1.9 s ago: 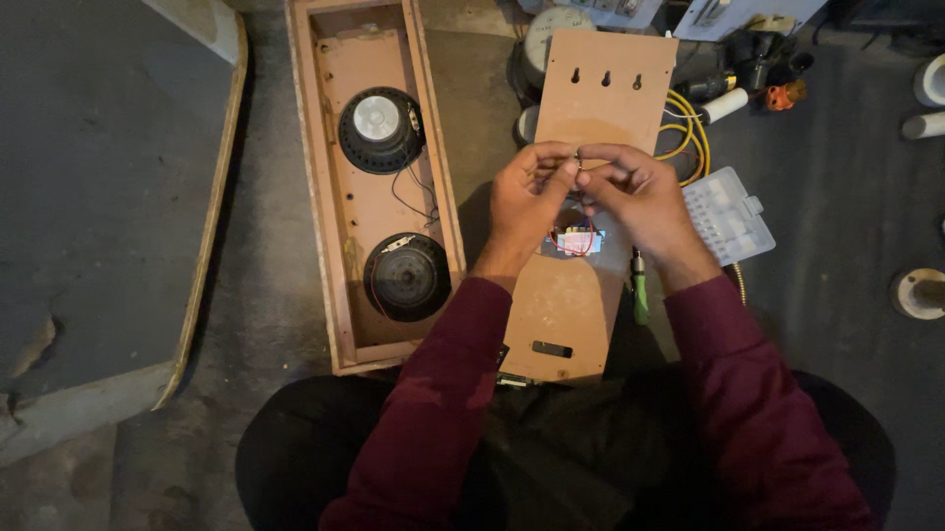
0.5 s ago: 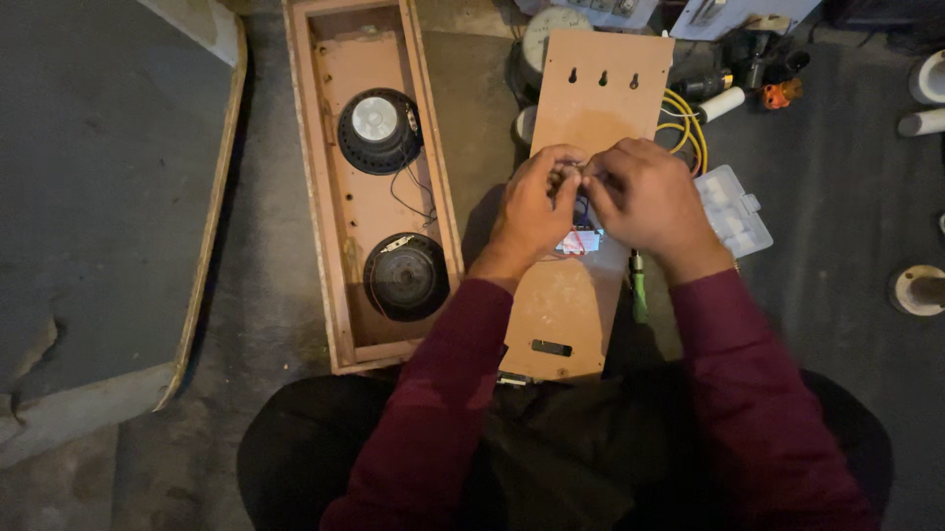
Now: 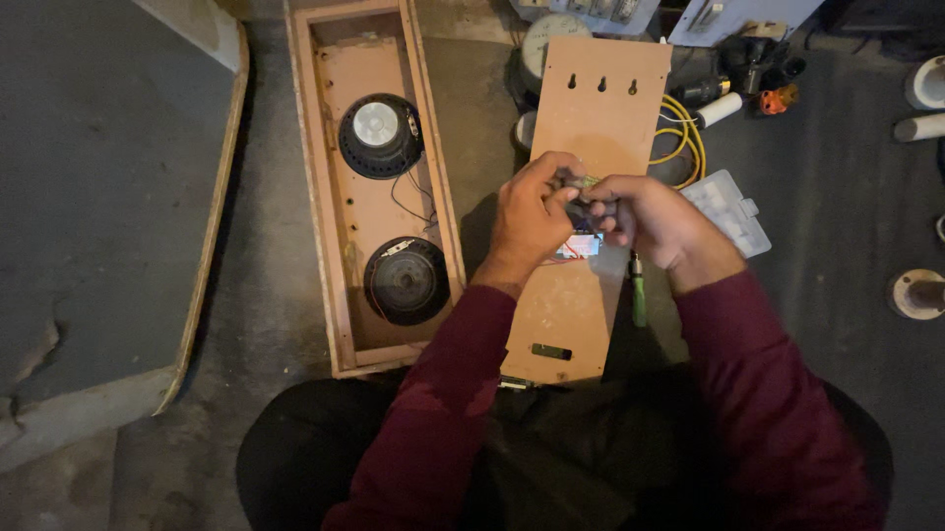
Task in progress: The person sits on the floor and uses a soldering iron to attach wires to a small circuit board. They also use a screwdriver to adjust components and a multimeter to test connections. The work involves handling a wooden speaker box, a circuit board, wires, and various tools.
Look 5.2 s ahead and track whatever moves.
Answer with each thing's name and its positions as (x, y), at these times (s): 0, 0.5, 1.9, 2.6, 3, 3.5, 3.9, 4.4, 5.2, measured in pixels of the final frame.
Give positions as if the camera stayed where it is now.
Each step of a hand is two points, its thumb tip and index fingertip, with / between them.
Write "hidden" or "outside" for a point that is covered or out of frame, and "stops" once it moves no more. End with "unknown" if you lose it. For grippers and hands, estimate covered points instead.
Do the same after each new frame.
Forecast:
yellow soldering iron: hidden hidden hidden hidden hidden hidden hidden (764, 216) (726, 161)
clear plastic bit case: (727, 215) (727, 215) (727, 215) (727, 215) (727, 215) (781, 218) (854, 237) stops
right hand: (592, 187)/(588, 194) (582, 192)/(589, 183) (586, 188)/(597, 186) (588, 185)/(596, 177) (592, 184)/(593, 196) (682, 212)/(691, 201) (633, 242)/(641, 221) (758, 211)/(791, 215) (718, 181)/(737, 155)

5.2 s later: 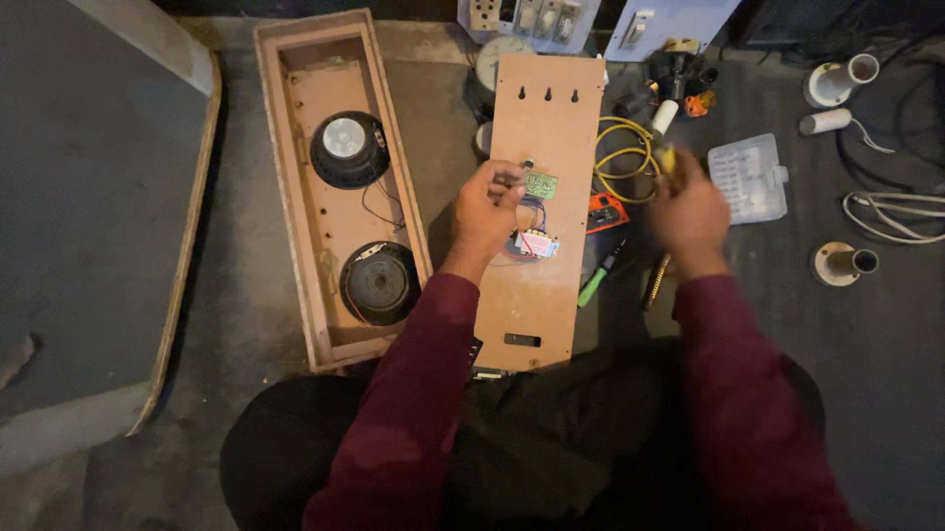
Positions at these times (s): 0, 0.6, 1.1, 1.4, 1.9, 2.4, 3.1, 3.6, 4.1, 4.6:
yellow soldering iron: (666, 162) (638, 214) (654, 200) (682, 165) (723, 163) (652, 183) (672, 188) (677, 187) (670, 189) (668, 188)
right hand: (661, 180)/(674, 157) (628, 205)/(636, 222) (645, 193)/(644, 193) (695, 179)/(681, 125) (727, 157)/(717, 149) (688, 169)/(627, 163) (650, 178)/(648, 157) (659, 189)/(664, 171) (650, 195)/(655, 170) (650, 193)/(654, 170)

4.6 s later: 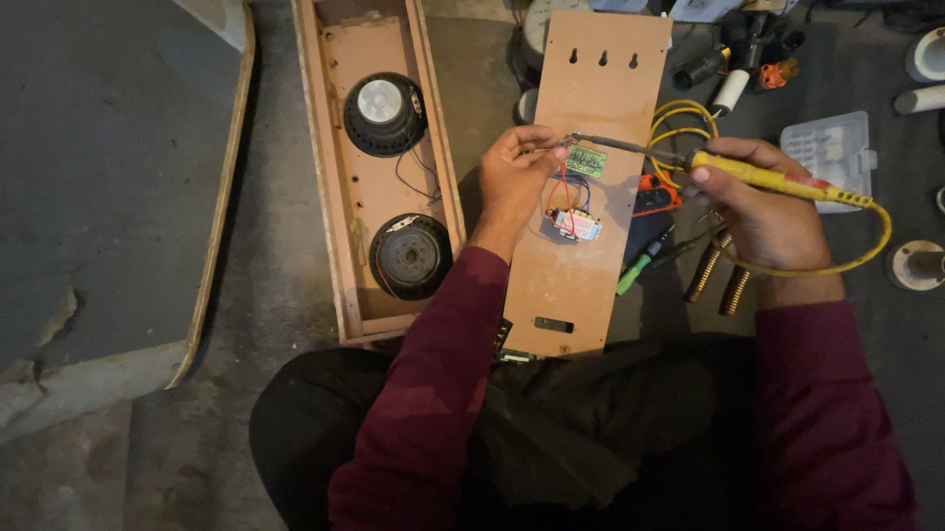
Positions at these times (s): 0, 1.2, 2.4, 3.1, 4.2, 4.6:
yellow soldering iron: (727, 167) (727, 168) (736, 178) (727, 180) (708, 186) (711, 185)
right hand: (704, 172)/(712, 145) (705, 172)/(709, 146) (707, 177)/(719, 158) (700, 184)/(710, 160) (677, 187)/(696, 162) (681, 186)/(699, 161)

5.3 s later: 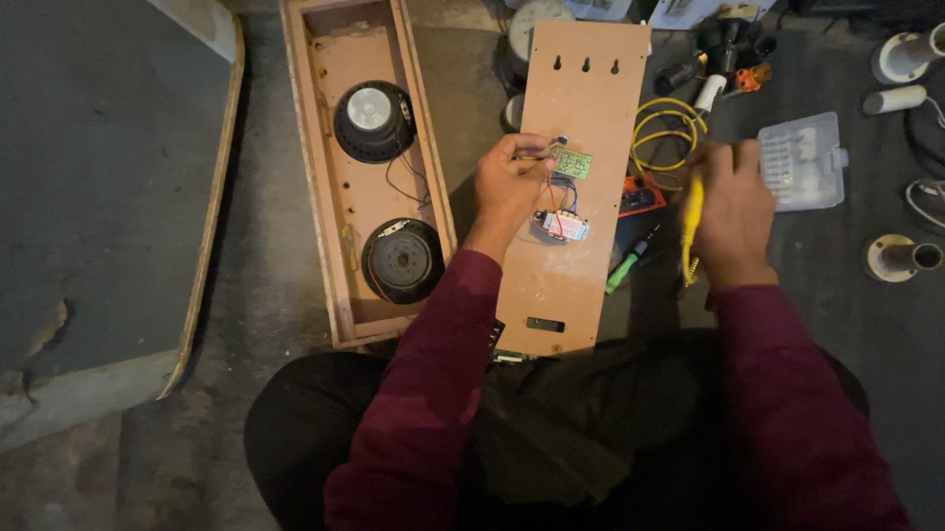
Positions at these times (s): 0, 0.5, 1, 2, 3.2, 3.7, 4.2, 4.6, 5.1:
yellow soldering iron: (694, 199) (652, 227) (659, 217) (678, 191) stops
left hand: (551, 163)/(543, 144) (554, 165)/(547, 144) (561, 165)/(553, 141) (539, 148)/(537, 123) (567, 158)/(564, 145) (568, 166)/(574, 147) (570, 173)/(585, 145) (577, 176)/(584, 150) (555, 173)/(559, 140)
right hand: (689, 181)/(704, 160) (679, 210)/(670, 190) (615, 191)/(621, 172) (571, 182)/(574, 165) (585, 169)/(578, 174) (585, 170)/(589, 159) (586, 176)/(592, 173) (578, 179)/(594, 178) (618, 169)/(634, 169)

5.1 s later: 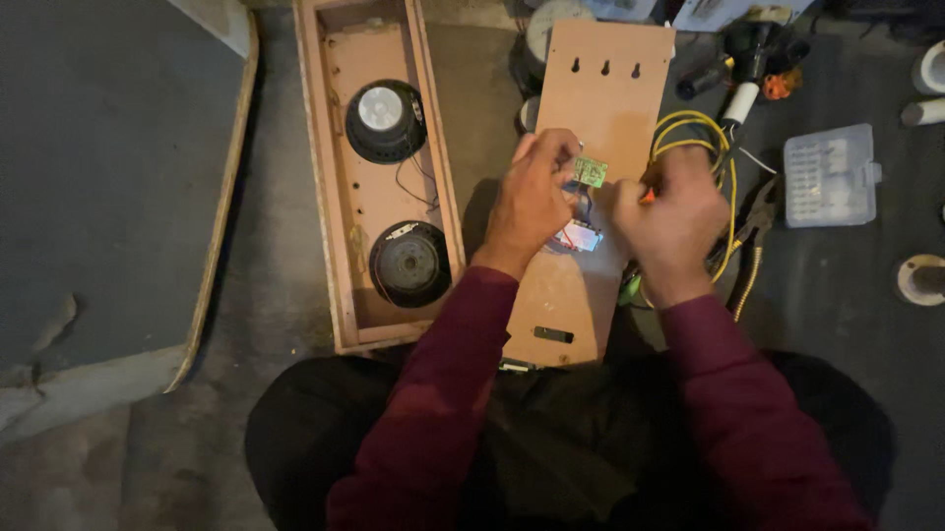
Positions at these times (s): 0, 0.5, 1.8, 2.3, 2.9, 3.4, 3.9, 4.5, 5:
left hand: (569, 177)/(575, 143) (566, 168)/(566, 145) (591, 183)/(601, 162) (583, 176)/(590, 148) (583, 179)/(599, 159) (582, 176)/(588, 153) (587, 181)/(596, 161) (580, 177)/(585, 164) (579, 170)/(578, 155)
right hand: (636, 175)/(652, 176) (602, 174)/(607, 161) (613, 179)/(612, 184) (619, 177)/(621, 162) (619, 174)/(608, 181) (602, 179)/(608, 171) (615, 180)/(611, 191) (606, 187)/(610, 181) (613, 182)/(623, 175)

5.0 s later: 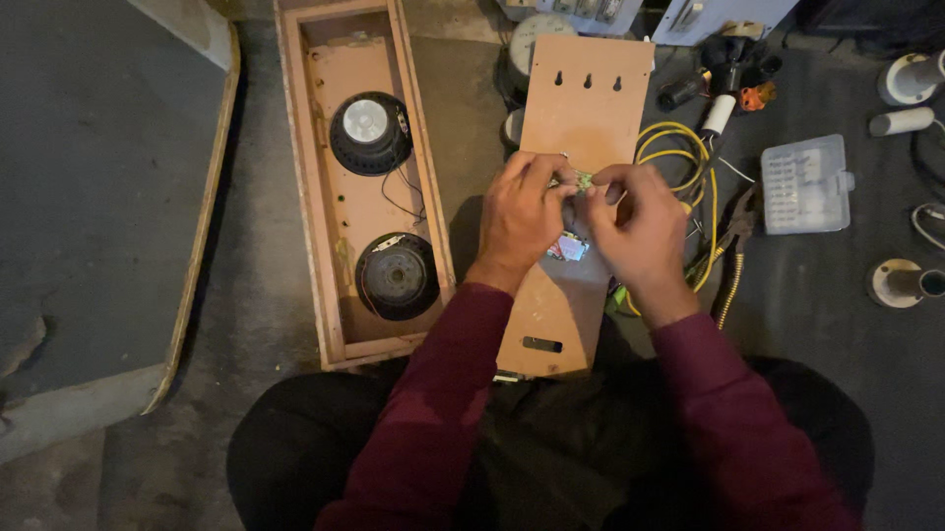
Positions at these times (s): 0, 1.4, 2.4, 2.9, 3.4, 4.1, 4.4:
left hand: (563, 184)/(562, 169) (560, 185)/(565, 176) (560, 185)/(565, 181) (561, 188)/(567, 181) (559, 189)/(567, 183) (519, 170)/(529, 149) (518, 186)/(523, 158)
right hand: (597, 195)/(606, 187) (585, 197)/(591, 193) (583, 192)/(592, 186) (585, 192)/(595, 185) (584, 192)/(590, 190) (582, 199)/(598, 170) (580, 201)/(586, 169)

